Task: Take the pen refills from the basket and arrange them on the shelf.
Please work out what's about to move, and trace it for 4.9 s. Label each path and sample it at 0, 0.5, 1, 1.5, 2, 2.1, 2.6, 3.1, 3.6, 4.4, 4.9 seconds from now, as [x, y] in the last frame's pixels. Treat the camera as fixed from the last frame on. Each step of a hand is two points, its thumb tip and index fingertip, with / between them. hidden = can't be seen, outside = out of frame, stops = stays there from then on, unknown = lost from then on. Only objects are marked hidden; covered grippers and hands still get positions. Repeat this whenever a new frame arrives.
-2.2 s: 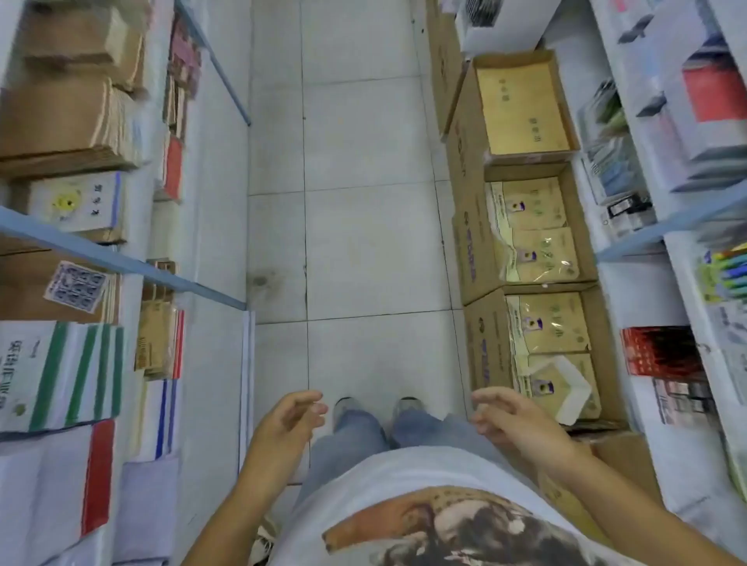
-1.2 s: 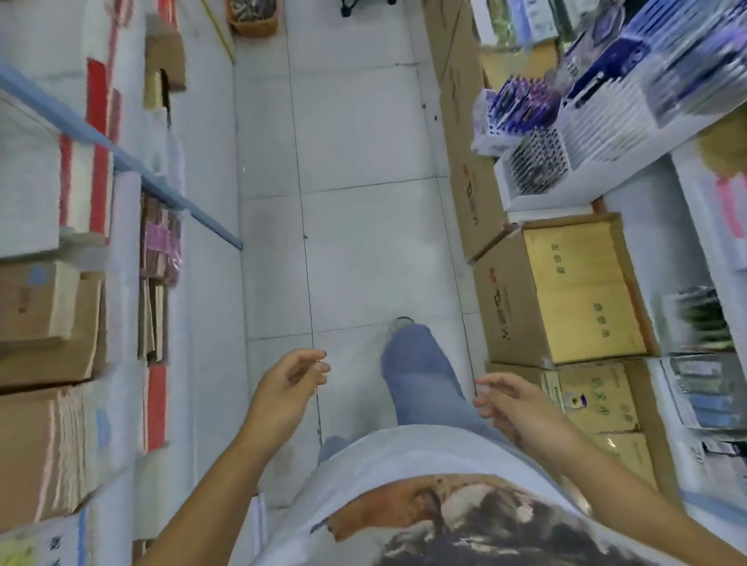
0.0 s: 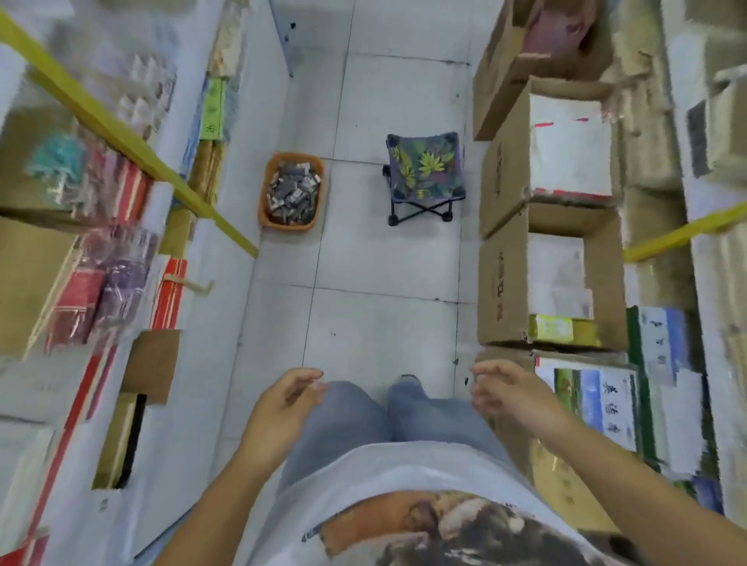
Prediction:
clear refill case with dark leads: hidden hidden hidden hidden hidden hidden hidden hidden hidden [274, 185] [248, 149]
clear refill case with dark leads: hidden hidden hidden hidden hidden hidden hidden hidden hidden [270, 205] [249, 171]
left hand: [315, 382]/[322, 376] [284, 175]/[292, 165] [287, 115]/[289, 105] [241, 126]/[242, 117] [255, 122]/[253, 121] [261, 131]/[260, 132] [288, 185]/[278, 202] [292, 197]/[276, 207] [282, 197]/[270, 208] [277, 205]/[275, 207] [257, 167]/[257, 168]
right hand: [481, 380]/[471, 371] [430, 147]/[418, 145] [383, 50]/[375, 54] [305, 34]/[295, 39] [274, 58]/[267, 65] [276, 80]/[271, 88] [286, 161]/[278, 158] [292, 174]/[282, 171] [291, 179]/[281, 175] [282, 188]/[279, 185] [257, 152]/[255, 154]

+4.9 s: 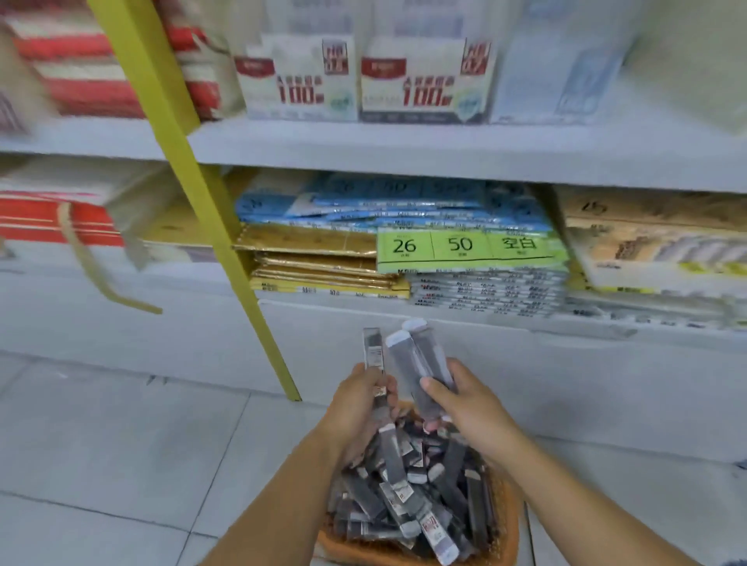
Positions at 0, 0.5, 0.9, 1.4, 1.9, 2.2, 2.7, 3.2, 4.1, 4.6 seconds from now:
clear refill case with dark leads: [430, 356] [430, 199] [418, 113] [398, 164] outside outside outside outside hidden hidden
clear refill case with dark leads: [409, 371] [382, 225] [352, 181] [291, 160] [274, 117] [262, 91] [248, 84] outside outside outside
clear refill case with dark leads: hidden hidden hidden hidden hidden [220, 84] [206, 93] [221, 105] [221, 89] [231, 72]
clear refill case with dark leads: [375, 359] [313, 170] [271, 135] [242, 119] [211, 68] [178, 58] [158, 48] [169, 19] [163, 48] [156, 44]
left hand: [391, 379]/[390, 380] [397, 170]/[398, 161] [348, 134]/[358, 133] [333, 130]/[332, 138] [258, 44]/[285, 82] [239, 48]/[245, 42] [230, 49]/[241, 42] [243, 21]/[270, 13] [206, 41]/[234, 34] [201, 17]/[234, 14]
right hand: [422, 377]/[418, 372] [422, 194]/[397, 201] [421, 123]/[396, 93] [399, 189]/[388, 122] outside outside outside outside outside outside

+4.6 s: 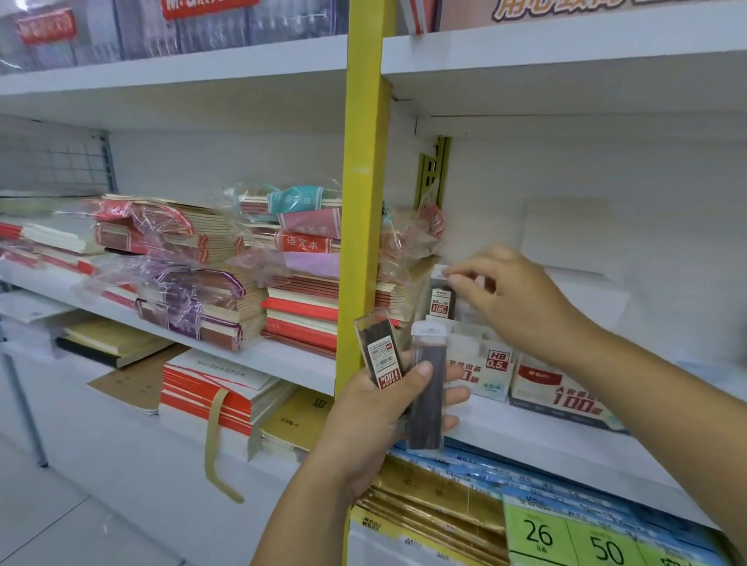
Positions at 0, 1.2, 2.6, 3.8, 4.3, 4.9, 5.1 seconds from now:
clear refill case with dark leads: [428, 385] [479, 267] [447, 299] stops
clear refill case with dark leads: [383, 359] [388, 357] [479, 397] [538, 312] stops
left hand: [428, 362]/[439, 348] [406, 362]/[413, 363] [451, 372]/[447, 347] [529, 396]/[530, 349] outside outside outside
right hand: [450, 274]/[438, 271] [498, 243]/[504, 228] [497, 401]/[474, 349] [597, 290]/[588, 268] outside outside outside

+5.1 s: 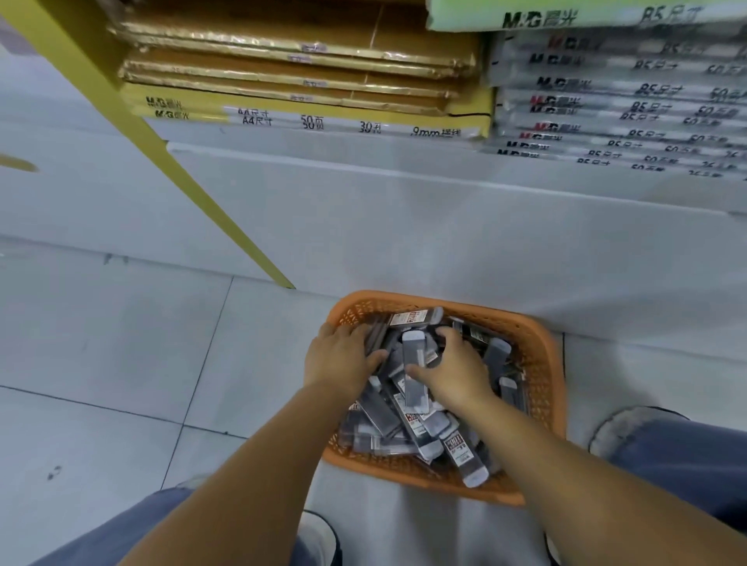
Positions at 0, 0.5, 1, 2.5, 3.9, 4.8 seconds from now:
clear refill case with dark leads: [416, 370] [461, 384] [467, 374] hidden hidden hidden
left hand: [382, 342]/[362, 316] [361, 356]/[360, 330] [375, 355]/[373, 323] unknown
right hand: [403, 363]/[437, 328] [446, 372]/[452, 350] [453, 361]/[447, 338] unknown

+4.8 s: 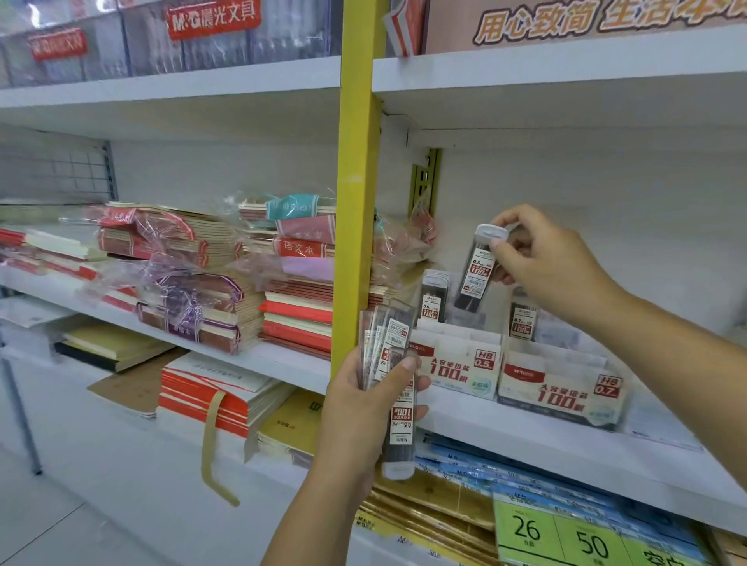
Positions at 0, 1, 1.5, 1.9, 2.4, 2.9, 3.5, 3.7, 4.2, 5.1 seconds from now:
clear refill case with dark leads: [479, 270] [468, 312] [468, 312] [468, 312] hidden hidden hidden hidden hidden hidden
clear refill case with dark leads: [402, 420] [421, 408] [493, 386] [486, 282] [469, 305] stops
clear refill case with dark leads: [392, 348] [413, 345] [459, 383] [430, 356] [426, 350] [465, 368] [557, 286] [557, 280] [530, 319] [552, 311]
clear refill case with dark leads: [377, 347] [383, 342] [415, 367] [398, 351] [399, 350] [401, 351] [424, 352] [439, 352] [451, 357] [495, 362]
clear refill case with dark leads: [366, 347] [370, 344] [403, 367] [385, 352] [386, 352] [382, 353] [407, 345] [421, 342] [429, 351] [432, 355]
left hand: [411, 359]/[400, 338] [424, 356]/[413, 335] [445, 378]/[441, 364] [414, 355]/[423, 343] [416, 360]/[420, 342] [431, 377]/[428, 352] [430, 359]/[446, 338] [441, 354]/[454, 331] [451, 358]/[465, 336] [459, 367]/[454, 345]
right hand: [490, 239]/[487, 229] [431, 399]/[451, 382] [510, 382]/[499, 360] [488, 260]/[486, 245] [466, 278]/[462, 266] [476, 353]/[481, 332] [537, 288]/[553, 216] [551, 269]/[565, 231] [528, 297]/[522, 281] [486, 353]/[458, 314]

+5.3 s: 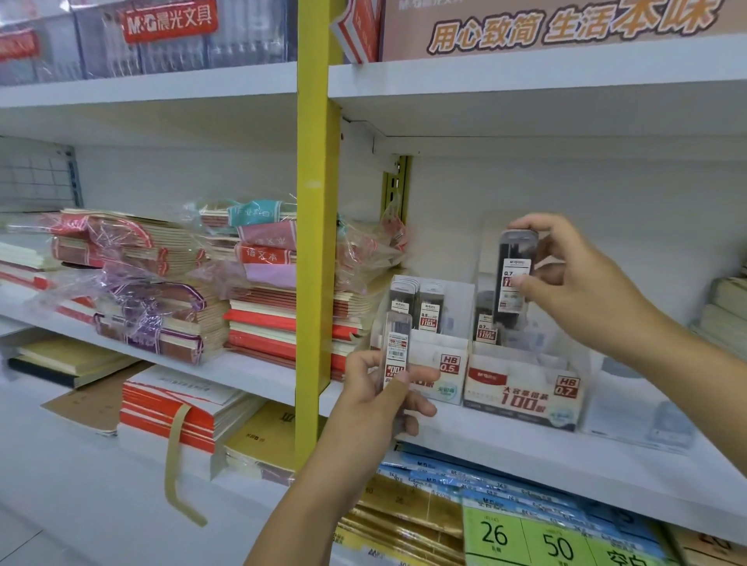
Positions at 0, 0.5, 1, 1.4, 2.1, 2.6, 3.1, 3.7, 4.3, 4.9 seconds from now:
clear refill case with dark leads: [512, 278] [489, 323] [497, 315] [497, 315] [497, 315] [497, 315] hidden hidden hidden hidden
clear refill case with dark leads: [397, 354] [407, 353] [431, 366] [561, 273] [518, 325] [539, 321] hidden hidden hidden hidden
left hand: [403, 367]/[400, 353] [407, 372]/[405, 355] [434, 377]/[423, 350] [490, 387]/[484, 334] [488, 389]/[487, 342] outside/[485, 555] outside outside outside outside
right hand: [508, 274]/[507, 224] [488, 310]/[481, 295] [441, 358]/[425, 339] [551, 287]/[561, 200] [515, 296]/[514, 288] [553, 554]/[537, 535] outside outside outside outside

